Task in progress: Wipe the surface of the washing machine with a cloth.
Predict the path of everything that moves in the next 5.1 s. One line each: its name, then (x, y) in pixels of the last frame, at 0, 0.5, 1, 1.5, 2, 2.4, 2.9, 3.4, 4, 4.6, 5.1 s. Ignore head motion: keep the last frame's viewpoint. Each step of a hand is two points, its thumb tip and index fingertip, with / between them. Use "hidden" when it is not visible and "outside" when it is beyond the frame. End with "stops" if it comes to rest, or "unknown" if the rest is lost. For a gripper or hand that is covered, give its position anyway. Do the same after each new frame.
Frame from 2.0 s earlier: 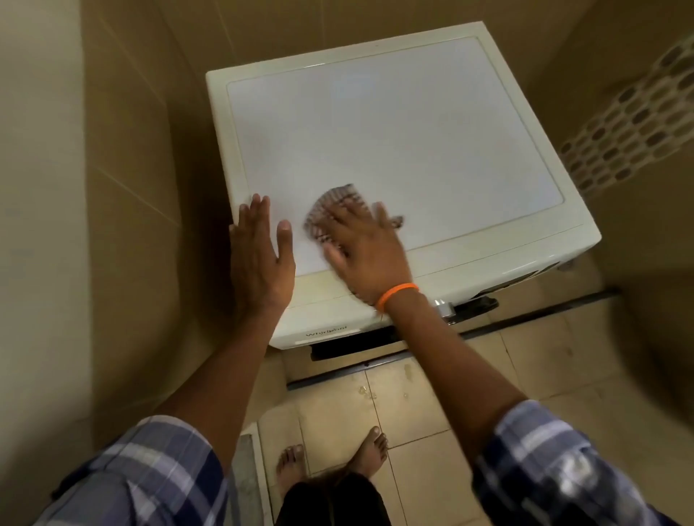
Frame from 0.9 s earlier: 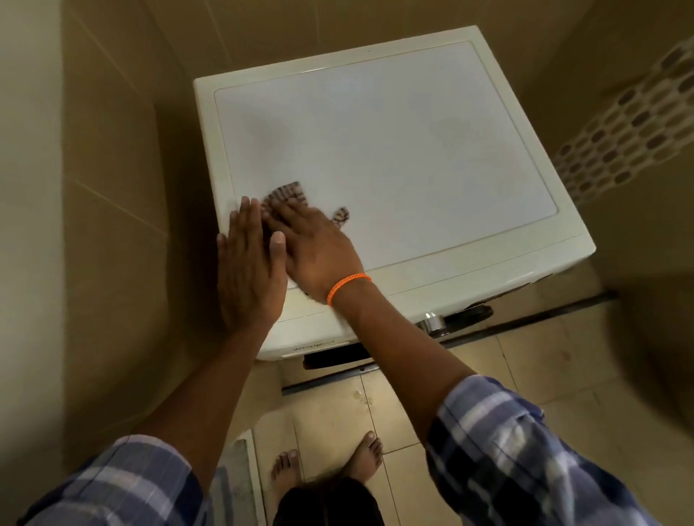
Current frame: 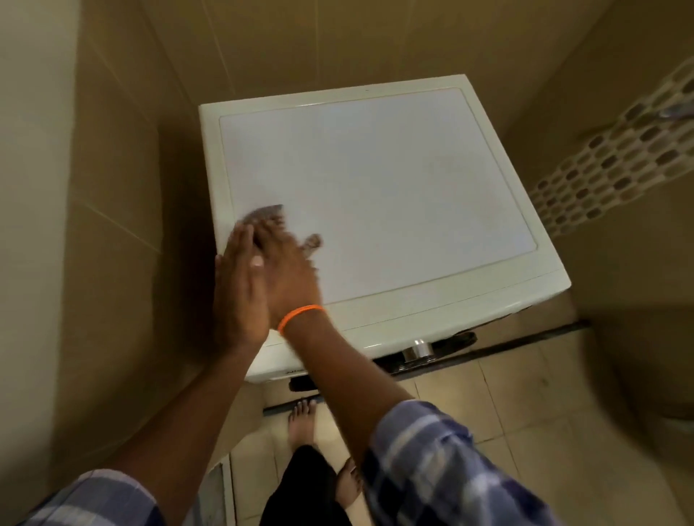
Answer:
brown and white checkered cloth: (273, 231) (450, 194) (387, 192) (317, 193) (499, 194) (220, 176) (467, 168) (272, 145) (451, 136) (229, 140) (417, 100)
left hand: (254, 257)/(238, 228) (267, 220)/(249, 200) (233, 219)/(233, 202) (265, 215)/(252, 187) (290, 234)/(275, 197) (263, 239)/(242, 179) (300, 233)/(289, 197) (294, 234)/(277, 206) (297, 234)/(266, 193) (291, 234)/(260, 209) (301, 233)/(257, 193)
right hand: (247, 261)/(249, 229) (432, 206)/(440, 186) (363, 209)/(376, 188) (299, 215)/(302, 191) (470, 187)/(490, 181) (226, 187)/(225, 175) (447, 167)/(455, 158) (250, 157)/(252, 143) (433, 139)/(437, 133) (216, 165)/(210, 148) (404, 112)/(406, 97)

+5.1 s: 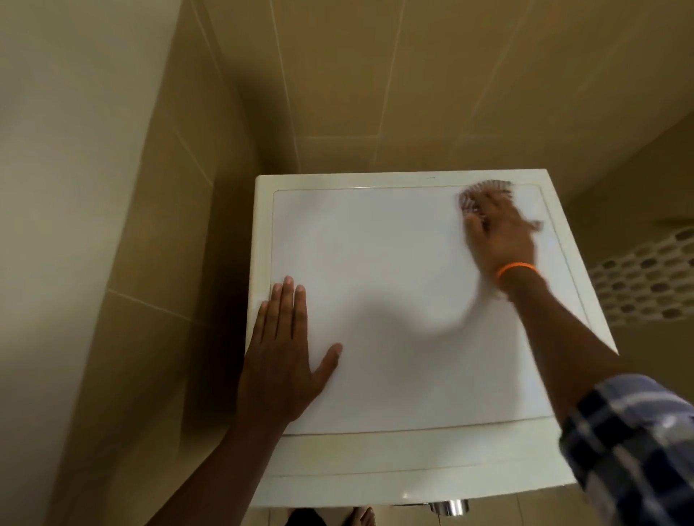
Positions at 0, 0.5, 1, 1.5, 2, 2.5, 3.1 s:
brown and white checkered cloth: (489, 203) (361, 204) (383, 179) (506, 181) (319, 209) (569, 281) (426, 375)
left hand: (337, 342)/(298, 288) (334, 340)/(297, 287) (336, 341)/(296, 287) (335, 339)/(296, 287) (332, 339)/(295, 286) (333, 342)/(296, 290) (322, 346)/(307, 301)
right hand: (472, 215)/(476, 194) (345, 222)/(345, 201) (367, 189)/(369, 172) (482, 176)/(494, 170) (306, 229)/(307, 207) (538, 283)/(551, 269) (405, 406)/(414, 367)

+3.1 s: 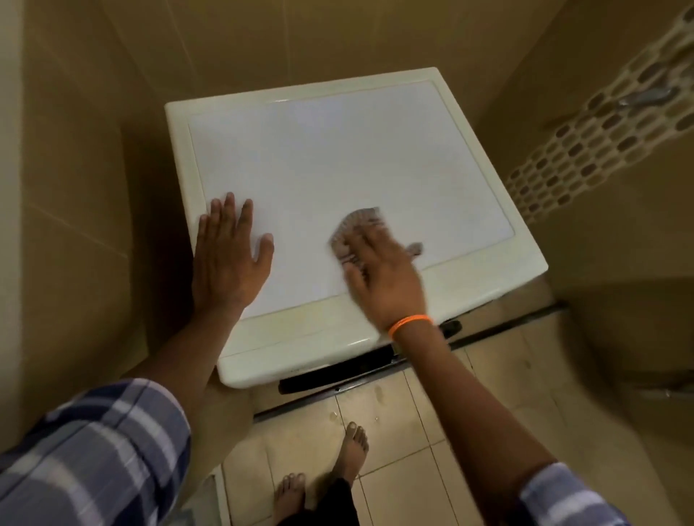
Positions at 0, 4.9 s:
left hand: (266, 232)/(242, 199) (283, 298)/(296, 264)

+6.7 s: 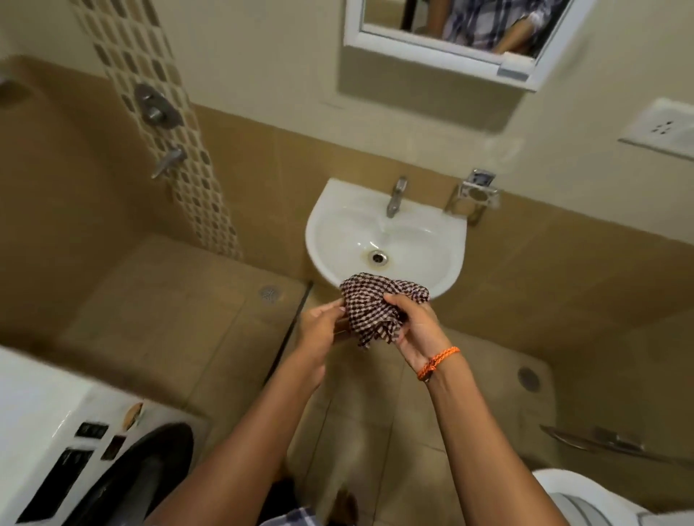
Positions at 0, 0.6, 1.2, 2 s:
brown and white checkered cloth: (377, 305) (455, 203) (488, 182) (484, 177)
left hand: (344, 312)/(352, 301) (441, 198)/(438, 201) (473, 180)/(472, 182) (463, 185)/(461, 171)
right hand: (384, 301)/(380, 292) (480, 196)/(480, 200) (505, 179)/(511, 174) (488, 187)/(498, 177)

